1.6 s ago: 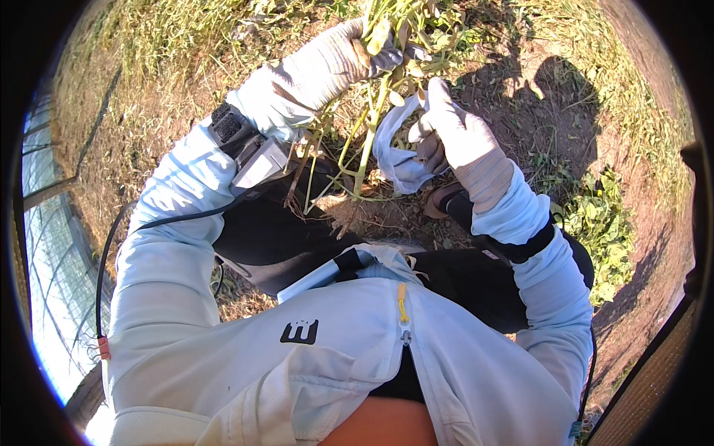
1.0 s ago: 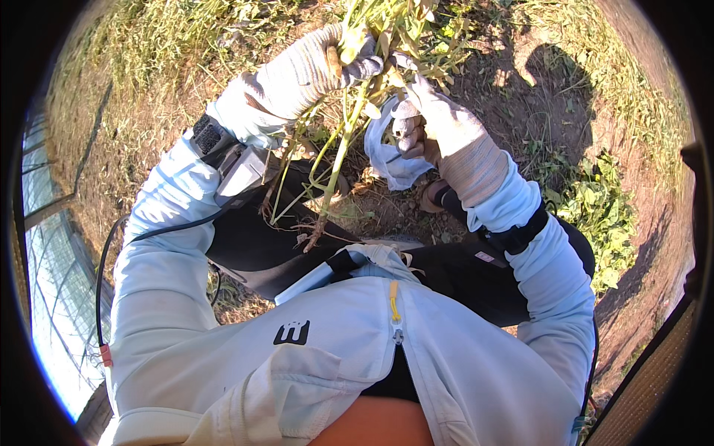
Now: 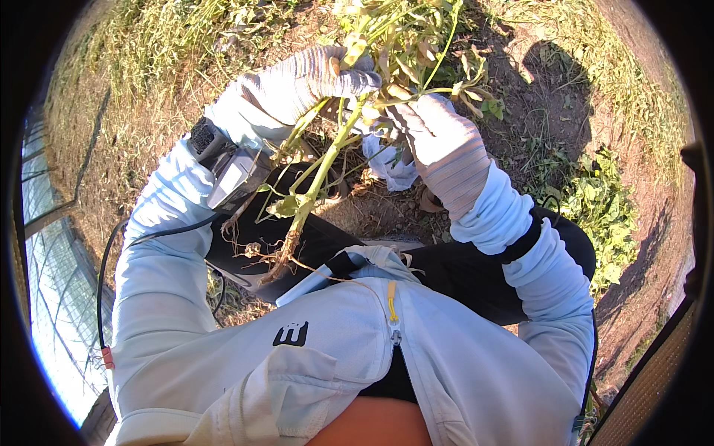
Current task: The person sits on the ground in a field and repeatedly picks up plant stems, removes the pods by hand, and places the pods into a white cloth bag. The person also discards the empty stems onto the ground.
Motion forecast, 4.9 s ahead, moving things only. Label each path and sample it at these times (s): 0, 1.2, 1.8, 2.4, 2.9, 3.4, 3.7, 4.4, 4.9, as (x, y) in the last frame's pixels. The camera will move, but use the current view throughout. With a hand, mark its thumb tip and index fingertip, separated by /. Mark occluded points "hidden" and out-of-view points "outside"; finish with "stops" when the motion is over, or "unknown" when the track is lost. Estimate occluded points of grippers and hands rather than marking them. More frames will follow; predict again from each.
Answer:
bunch of soybean plants with pods and roots: (377, 61) (345, 29) (261, 28) outside outside outside outside (355, 1) (355, 2)
left hand: (350, 77)/(360, 71) (343, 58)/(344, 52) (260, 25)/(270, 10) (250, 25)/(247, 14) (272, 37)/(278, 35) (238, 38)/(271, 30) (246, 42)/(274, 26) (321, 115)/(328, 81) (321, 94)/(338, 81)
right hand: (407, 132)/(400, 106) (370, 248)/(361, 243) (417, 116)/(421, 133) (427, 114)/(439, 101) (366, 59)/(356, 44) (284, 119)/(289, 146) (345, 108)/(346, 113) (533, 35)/(531, 21) (521, 25)/(529, 7)

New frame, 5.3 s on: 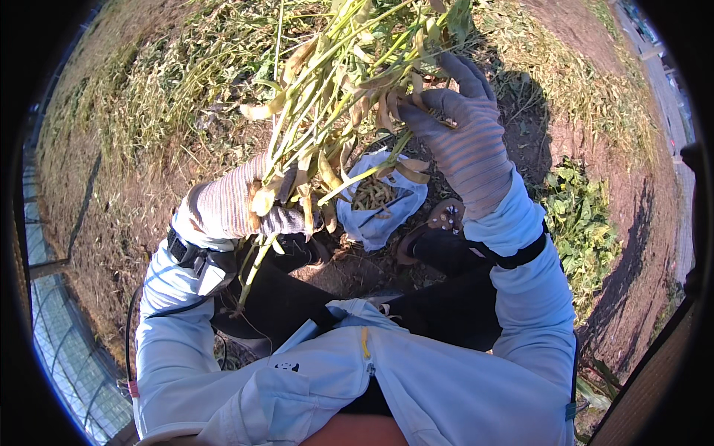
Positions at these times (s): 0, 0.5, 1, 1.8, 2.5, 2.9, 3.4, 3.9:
bunch of soybean plants with pods and roots: (324, 106) (319, 104) (323, 109) (238, 102) (247, 113) (250, 115) (266, 104) (281, 92)
left hand: (295, 189)/(315, 178) (284, 180)/(305, 160) (295, 206)/(312, 164) (243, 118)/(239, 105) (255, 122)/(251, 105) (255, 123)/(250, 106) (271, 119)/(264, 100) (292, 140)/(287, 114)
right hand: (401, 116)/(417, 95) (435, 101)/(441, 88) (468, 77)/(461, 70) (392, 176)/(401, 171) (355, 213)/(354, 202) (375, 152)/(367, 154) (466, 113)/(452, 121) (514, 149)/(521, 147)

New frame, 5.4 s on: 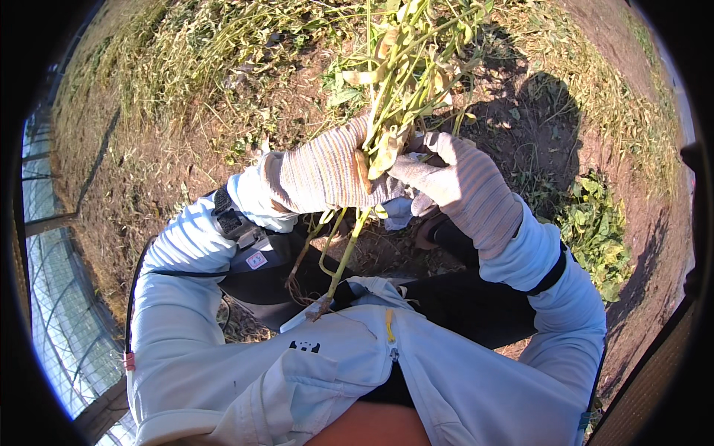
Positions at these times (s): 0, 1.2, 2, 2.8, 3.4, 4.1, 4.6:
bunch of soybean plants with pods and roots: (396, 100) (368, 110) (371, 115) (404, 106) (380, 106) (318, 71) (306, 65)
left hand: (392, 138)/(419, 131) (377, 134)/(378, 128) (392, 176)/(396, 187) (404, 171)/(396, 189) (365, 145)/(379, 161) (315, 88)/(343, 87) (300, 82)/(332, 84)
right hand: (391, 169)/(407, 158) (402, 136)/(392, 132) (408, 140)/(406, 140) (417, 151)/(421, 150) (592, 87)/(573, 76) (460, 197)/(439, 168) (463, 194)/(433, 164)

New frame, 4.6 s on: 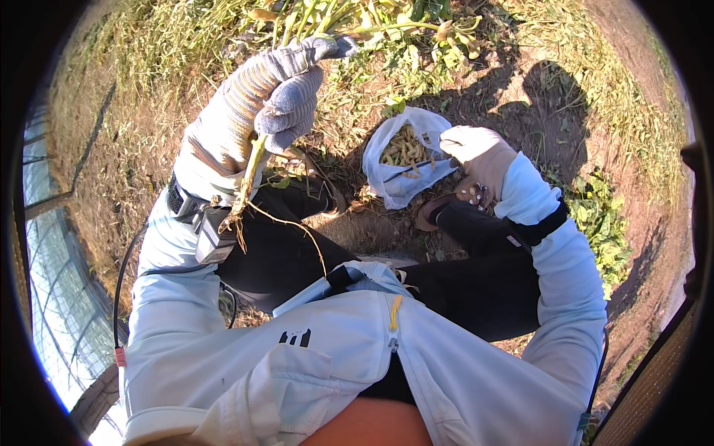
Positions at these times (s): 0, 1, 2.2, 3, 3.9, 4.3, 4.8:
bunch of soybean plants with pods and roots: (312, 28) (392, 57) (433, 88) (305, 29) (399, 41) (424, 72) (443, 73)
left hand: (304, 46)/(341, 50) (351, 111)/(389, 135) (385, 127)/(404, 161) (308, 35)/(346, 68) (385, 120)/(380, 153) (404, 154)/(398, 173) (405, 163)/(408, 152)
right hand: (469, 178)/(440, 145) (445, 122)/(434, 86) (476, 125)/(481, 111) (438, 155)/(445, 139) (489, 102)/(480, 93) (447, 115)/(459, 95) (458, 125)/(456, 109)

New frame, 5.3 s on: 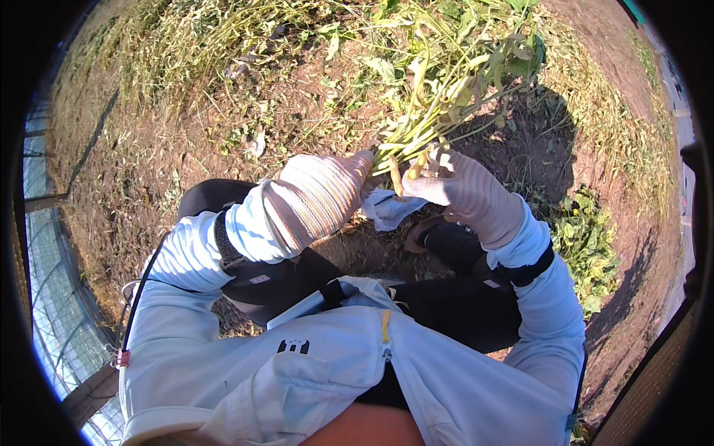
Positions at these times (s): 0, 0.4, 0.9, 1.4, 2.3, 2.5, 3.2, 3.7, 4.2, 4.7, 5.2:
bunch of soybean plants with pods and roots: (430, 123) (434, 129) (461, 111) (669, 216) (548, 284) (550, 284) (582, 250) stops
single thin leafy stem: hidden hidden hidden hidden hidden hidden (383, 60) (383, 60) (369, 82) (369, 47) (503, 58)
left hand: (373, 181)/(364, 169) (378, 209)/(367, 192) (417, 202)/(404, 143) (385, 173)/(383, 132) (383, 174)/(383, 148) (385, 177)/(384, 150) (285, 100)/(274, 90) (261, 95)/(254, 93) (324, 150)/(317, 142) (297, 72)/(300, 75) (457, 47)/(454, 43)
right hand: (415, 183)/(404, 178) (405, 163)/(394, 165) (452, 166)/(435, 130) (687, 228)/(686, 201) (509, 321)/(507, 315) (509, 319)/(505, 317) (595, 279)/(606, 295) (472, 142)/(477, 112) (474, 174)/(482, 159) (462, 181)/(469, 172) (521, 75)/(489, 78)

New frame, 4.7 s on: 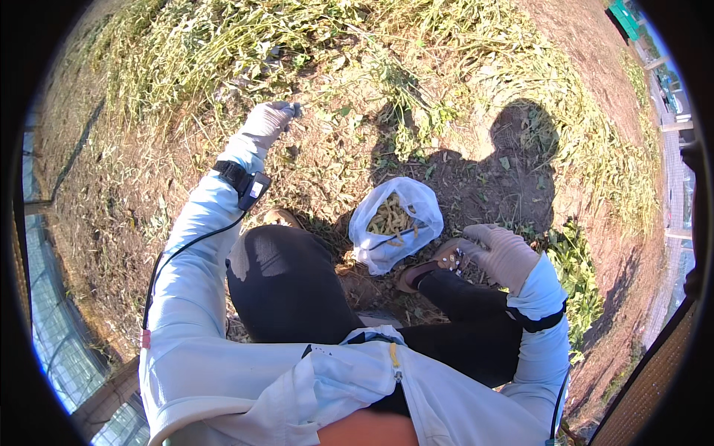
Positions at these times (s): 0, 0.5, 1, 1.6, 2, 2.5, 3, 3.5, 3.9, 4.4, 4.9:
white bag of bean pods: (395, 223) (395, 223) (395, 223) (395, 223) (395, 223) (395, 223) (395, 223) (395, 223) (393, 227) (393, 232) (365, 225)
single thin leafy stem: (374, 89) (518, 122) (571, 148) (661, 294) (610, 370) (559, 315) hidden hidden hidden hidden hidden
left hand: (294, 110)/(297, 112) (484, 128)/(480, 119) (439, 162)/(487, 137) (274, 106)/(253, 77) (258, 103)/(248, 83) (264, 114)/(253, 86) (206, 153)/(181, 132) (269, 118)/(266, 108) (381, 253)/(358, 253) (351, 249)/(344, 253) (308, 207)/(306, 207)
right hand: (464, 248)/(470, 234) (544, 169)/(507, 156) (582, 164)/(572, 165) (656, 298)/(654, 291) (582, 372)/(576, 372) (547, 333)/(545, 340) (567, 228)/(561, 208) (460, 181)/(457, 164) (421, 216)/(434, 207) (439, 225)/(437, 218) (400, 227)/(398, 236)

